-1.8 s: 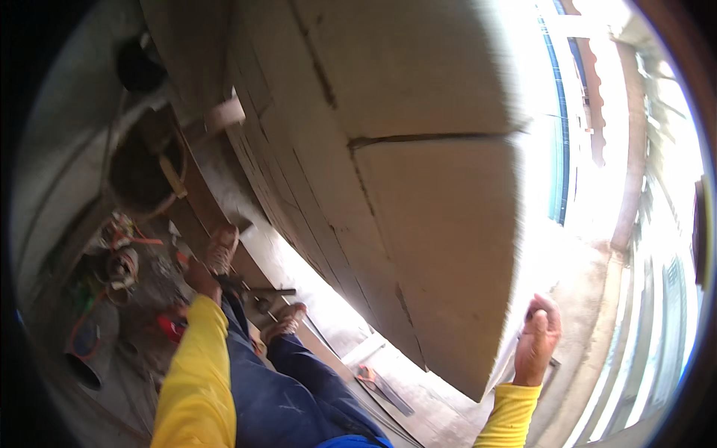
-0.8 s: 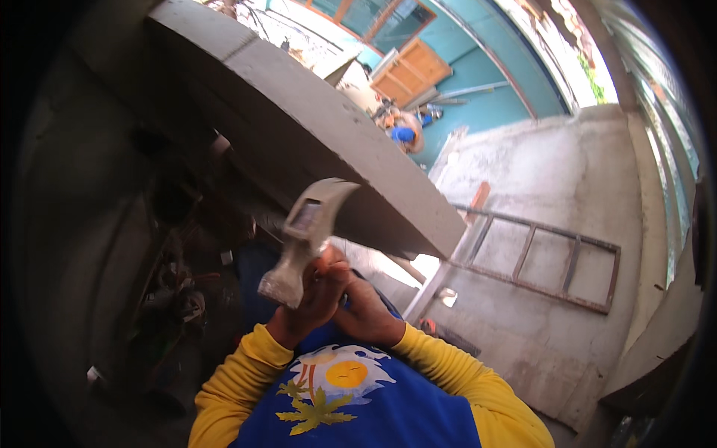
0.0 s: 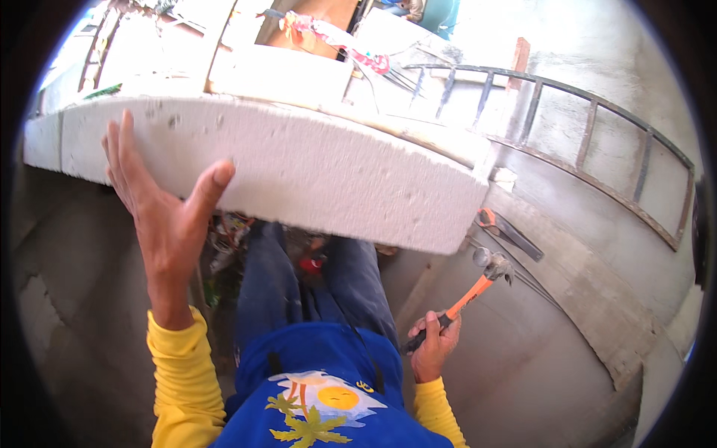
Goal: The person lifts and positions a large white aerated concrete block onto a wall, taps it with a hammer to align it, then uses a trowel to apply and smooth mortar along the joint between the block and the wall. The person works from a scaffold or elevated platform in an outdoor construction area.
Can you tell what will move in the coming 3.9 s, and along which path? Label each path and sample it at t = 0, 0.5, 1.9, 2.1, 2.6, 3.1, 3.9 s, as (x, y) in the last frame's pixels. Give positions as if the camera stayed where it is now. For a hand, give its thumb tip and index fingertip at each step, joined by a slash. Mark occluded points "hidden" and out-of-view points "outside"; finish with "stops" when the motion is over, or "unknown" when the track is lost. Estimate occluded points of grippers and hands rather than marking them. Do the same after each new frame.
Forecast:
claw hammer with orange and black handle: (463, 302) (442, 275) (453, 262) (455, 265) (452, 267) (439, 260) (465, 263)
left hand: (229, 167)/(129, 113) (231, 180)/(126, 122) (100, 141)/(130, 139) (98, 142)/(122, 141) (221, 207)/(225, 166) (197, 181)/(215, 160) (200, 181)/(217, 163)
right hand: (435, 312)/(438, 315) (426, 288)/(427, 290) (445, 279)/(432, 290) (450, 277)/(434, 288) (442, 281)/(430, 291) (435, 269)/(421, 281) (458, 267)/(441, 276)

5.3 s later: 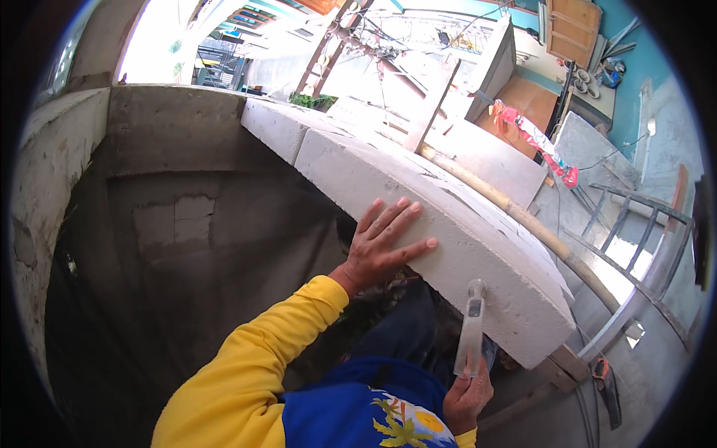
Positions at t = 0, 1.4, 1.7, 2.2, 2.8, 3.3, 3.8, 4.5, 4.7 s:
claw hammer with orange and black handle: (472, 349) (353, 258) (329, 220) (341, 249) (534, 378) (531, 361) (526, 361) (536, 363) (543, 371)
left hand: (416, 247)/(432, 244) (416, 250)/(439, 238) (415, 247)/(442, 238) (416, 247)/(438, 240) (405, 234)/(419, 230) (401, 233)/(417, 232) (400, 235)/(417, 234) (401, 240)/(413, 240) (406, 241)/(418, 238)
right hand: (464, 375)/(476, 357) (367, 314)/(376, 271) (332, 273)/(337, 230) (347, 294)/(360, 263) (529, 384)/(514, 384) (528, 369)/(514, 373) (516, 363)/(504, 367) (528, 369)/(516, 371) (539, 372)/(526, 373)

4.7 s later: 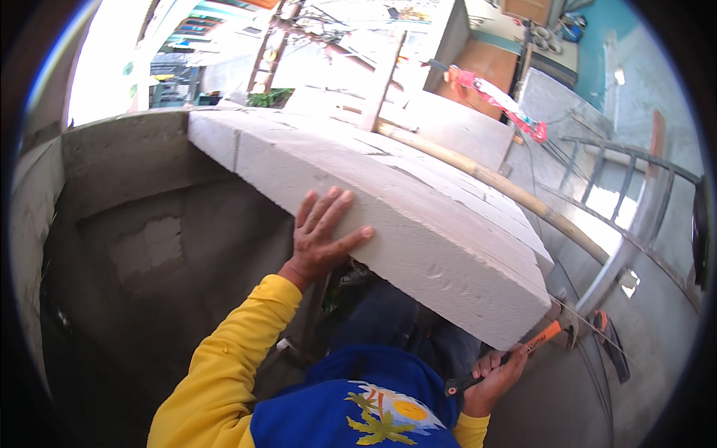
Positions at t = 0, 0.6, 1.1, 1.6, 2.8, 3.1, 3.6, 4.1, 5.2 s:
claw hammer with orange and black handle: (531, 345) (525, 350) (527, 356) (538, 404) (410, 120) (407, 118) (395, 125) (488, 133) (390, 150)
left hand: (355, 234)/(364, 230) (313, 192)/(262, 155) (316, 187)/(265, 150) (312, 192)/(263, 155) (334, 209)/(273, 159) (336, 209)/(274, 159) (335, 208)/(273, 158) (323, 203)/(272, 155) (332, 203)/(273, 159)
right hand: (527, 347)/(513, 349) (526, 350)/(508, 352) (521, 357)/(503, 353) (531, 398)/(524, 388) (418, 139)/(427, 127) (415, 130)/(423, 116) (406, 140)/(416, 121) (498, 151)/(500, 130) (415, 163)/(416, 136)

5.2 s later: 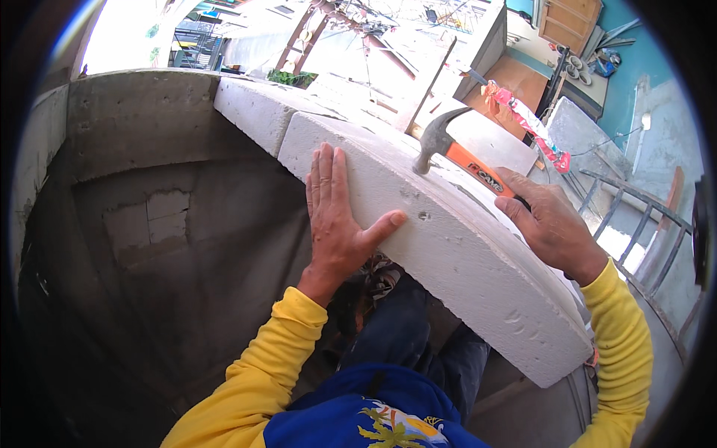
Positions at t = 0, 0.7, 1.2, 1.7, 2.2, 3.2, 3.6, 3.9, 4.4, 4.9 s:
claw hammer with orange and black handle: (482, 174) (633, 386) (528, 426) (515, 420) (528, 401) (507, 379) (499, 370) (498, 367) (479, 392) (469, 401)
left hand: (402, 217)/(338, 150) (393, 218)/(348, 150) (444, 288)/(476, 245) (448, 288)/(477, 243) (444, 296)/(482, 250) (446, 302)/(490, 256) (446, 303)/(492, 257) (443, 302)/(487, 257) (444, 295)/(484, 252) (437, 294)/(469, 245)
right hand: (510, 197)/(509, 165) (615, 389)/(619, 387) (521, 423)/(530, 418) (517, 411)/(531, 406) (519, 398)/(527, 394) (500, 389)/(510, 380) (490, 389)/(503, 372) (489, 385)/(497, 369) (475, 401)/(488, 382) (454, 413)/(483, 391)

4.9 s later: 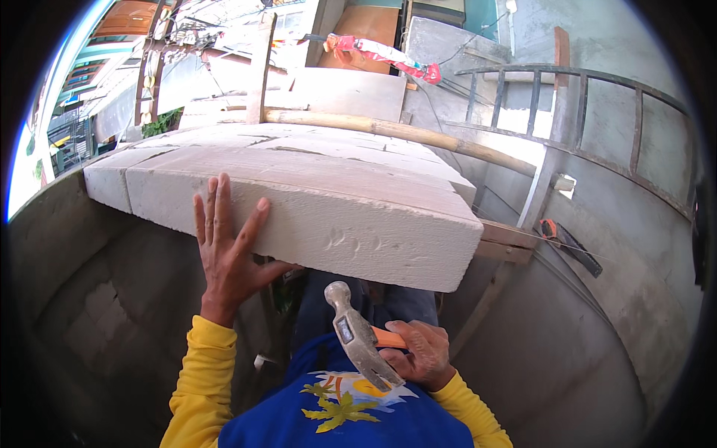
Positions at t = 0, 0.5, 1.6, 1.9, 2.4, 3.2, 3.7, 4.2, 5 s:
claw hammer with orange and black handle: (383, 338) (401, 339) (423, 348) (434, 344) (432, 338) (251, 281) (266, 283) (288, 300) (300, 324)
left hand: (289, 253)/(266, 197) (283, 248)/(265, 203) (298, 234)/(260, 163) (303, 245)/(268, 180) (264, 217)/(227, 174) (197, 221)/(162, 203) unknown
right hand: (377, 356)/(392, 322) (391, 354)/(407, 321) (418, 351)/(426, 328) (427, 342)/(428, 330) (426, 335)/(428, 318) (291, 310)/(281, 272) (300, 310)/(291, 273) (313, 325)/(302, 285) (319, 349)/(313, 308)

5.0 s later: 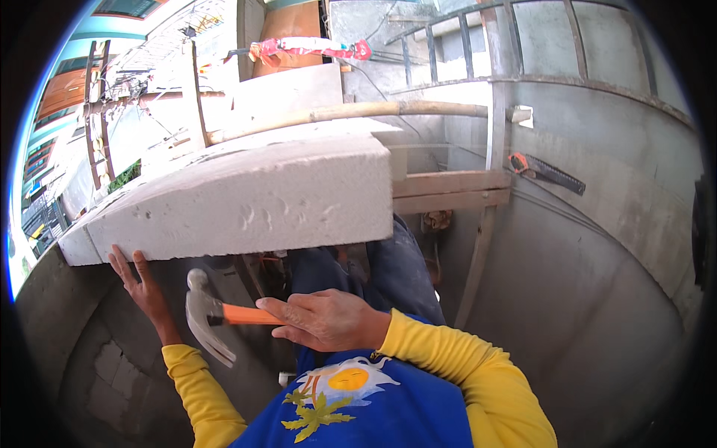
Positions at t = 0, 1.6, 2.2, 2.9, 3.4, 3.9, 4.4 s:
claw hammer with orange and black handle: (252, 316) (257, 213) (257, 208) (257, 208) hidden hidden hidden
dark tape measure: hidden hidden hidden (346, 213) (328, 264) (357, 271) (432, 249)
left hand: (135, 257)/(113, 246) (309, 273)/(301, 281) (316, 267)/(305, 276) (327, 262)/(312, 271) (326, 275)/(323, 262) (353, 288)/(344, 264) (338, 299)/(324, 272)
right hand: (283, 338)/(263, 297) (269, 203)/(266, 199) (352, 201)/(344, 200) (352, 224)/(341, 207) (335, 286)/(319, 251) (355, 293)/(348, 265) (436, 249)/(421, 228)

